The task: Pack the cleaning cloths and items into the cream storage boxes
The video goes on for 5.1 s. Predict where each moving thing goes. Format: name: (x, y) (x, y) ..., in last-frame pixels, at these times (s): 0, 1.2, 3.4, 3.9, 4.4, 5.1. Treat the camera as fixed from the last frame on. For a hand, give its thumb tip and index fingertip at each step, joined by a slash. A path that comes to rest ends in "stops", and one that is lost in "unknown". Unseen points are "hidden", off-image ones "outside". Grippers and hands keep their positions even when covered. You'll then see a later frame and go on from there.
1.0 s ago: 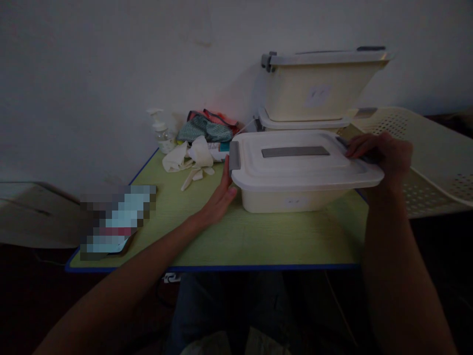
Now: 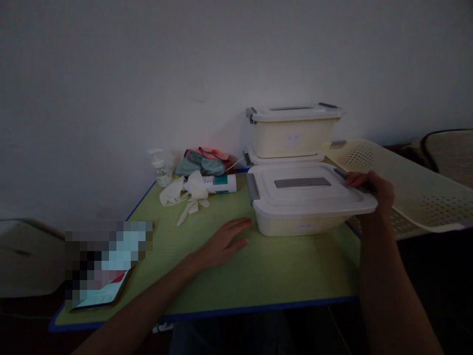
small cream storage box with lid: (303, 199) (303, 199) (303, 199) (303, 199) (303, 199) (310, 218)
medium cream storage box with lid: (285, 159) (287, 161) (349, 176) (350, 174) (361, 176) (342, 174)
large cream storage box: (291, 136) (292, 138) (394, 50) (390, 48) (398, 51) (383, 58)
left hand: (248, 240)/(255, 223) (271, 160)/(263, 141) (302, 147)/(295, 124) (304, 144)/(290, 128) (303, 146)/(295, 131) (298, 143)/(290, 133)
right hand: (369, 172)/(357, 185) (309, 153)/(315, 150) (413, 121)/(415, 131) (408, 119)/(409, 126) unknown

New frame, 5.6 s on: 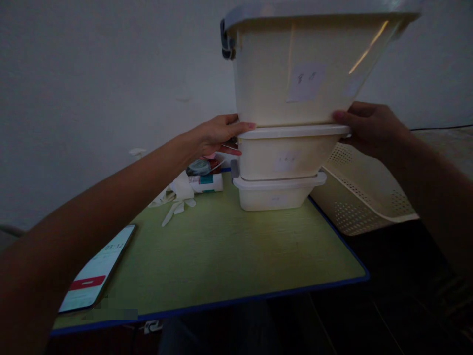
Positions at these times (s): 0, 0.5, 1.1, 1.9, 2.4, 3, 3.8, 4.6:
small cream storage box with lid: (278, 191) (270, 173) (268, 165) stops
medium cream storage box with lid: (287, 153) (275, 136) (273, 124) (278, 122) stops
large cream storage box: (305, 71) (288, 75) (282, 78) (281, 80) (284, 75) (299, 12) (221, 205) (217, 233)
white box lid with grey handle: (318, 8) (293, 32) (286, 42) (286, 43) (290, 35) outside (216, 142) (216, 196)
left hand: (256, 128)/(255, 123) (254, 116)/(252, 116) (252, 111)/(252, 110) (258, 109)/(247, 84) (260, 87)/(251, 74) (251, 46)/(242, 33) (165, 230)/(165, 177) (188, 246)/(192, 221)
right hand: (331, 115)/(336, 117) (310, 107)/(317, 110) (301, 103)/(313, 107) (304, 101)/(305, 89) (309, 81)/(312, 75) (347, 28)/(350, 15) (263, 222)/(282, 175) (241, 236)/(250, 202)

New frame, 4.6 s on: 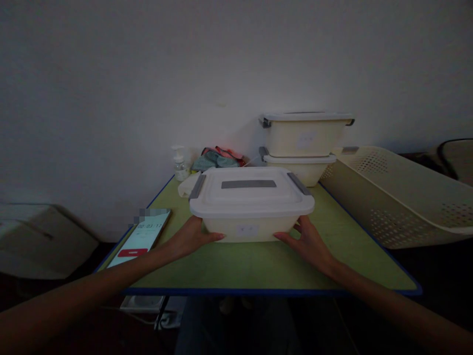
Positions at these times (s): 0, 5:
white box lid with grey handle: (250, 189) (256, 198)
left hand: (223, 232)/(224, 211) (197, 191)/(199, 173)
right hand: (275, 229)/(283, 199) (299, 184)/(291, 171)

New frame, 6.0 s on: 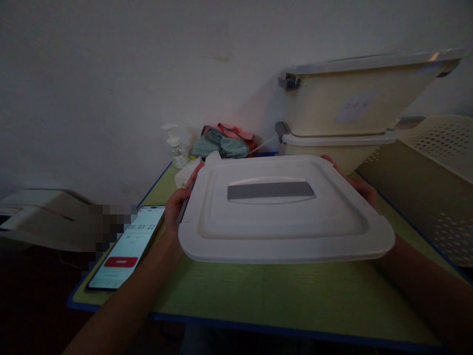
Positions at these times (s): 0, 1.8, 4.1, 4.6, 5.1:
white box lid with grey handle: (273, 199) (275, 199) hidden hidden (283, 193)

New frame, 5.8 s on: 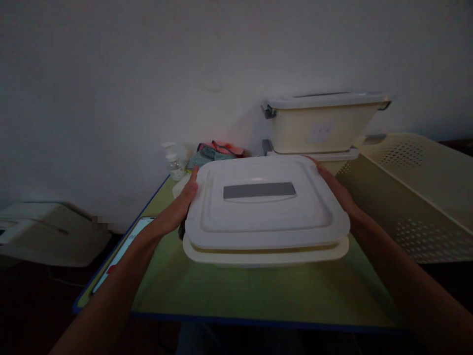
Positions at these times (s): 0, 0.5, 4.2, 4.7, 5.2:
white box lid with grey handle: (262, 197) (280, 181) (325, 99) (325, 98) (329, 94)
left hand: (197, 179)/(200, 166) (215, 156)/(220, 146) (287, 101)/(282, 86) (285, 92)/(276, 92) (302, 85)/(288, 98)
right hand: (316, 164)/(301, 159) (343, 143)/(326, 141) (367, 86)/(370, 86) (375, 81)/(376, 83) (380, 79)/(376, 85)

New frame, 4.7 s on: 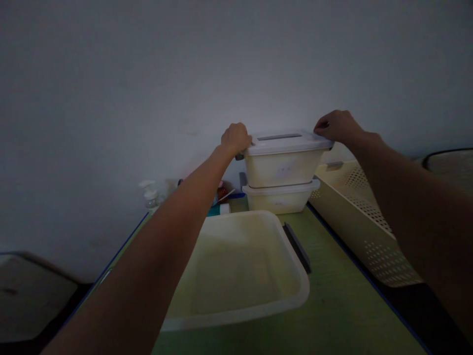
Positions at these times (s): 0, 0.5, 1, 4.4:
large cream storage box: (231, 270) (231, 270) (231, 270) (236, 227)
left hand: (249, 137)/(243, 136) (259, 135)/(253, 141) (227, 128)/(226, 122) (185, 237)/(202, 238)
right hand: (317, 129)/(319, 128) (318, 128)/(318, 131) (292, 148)/(291, 150) unknown

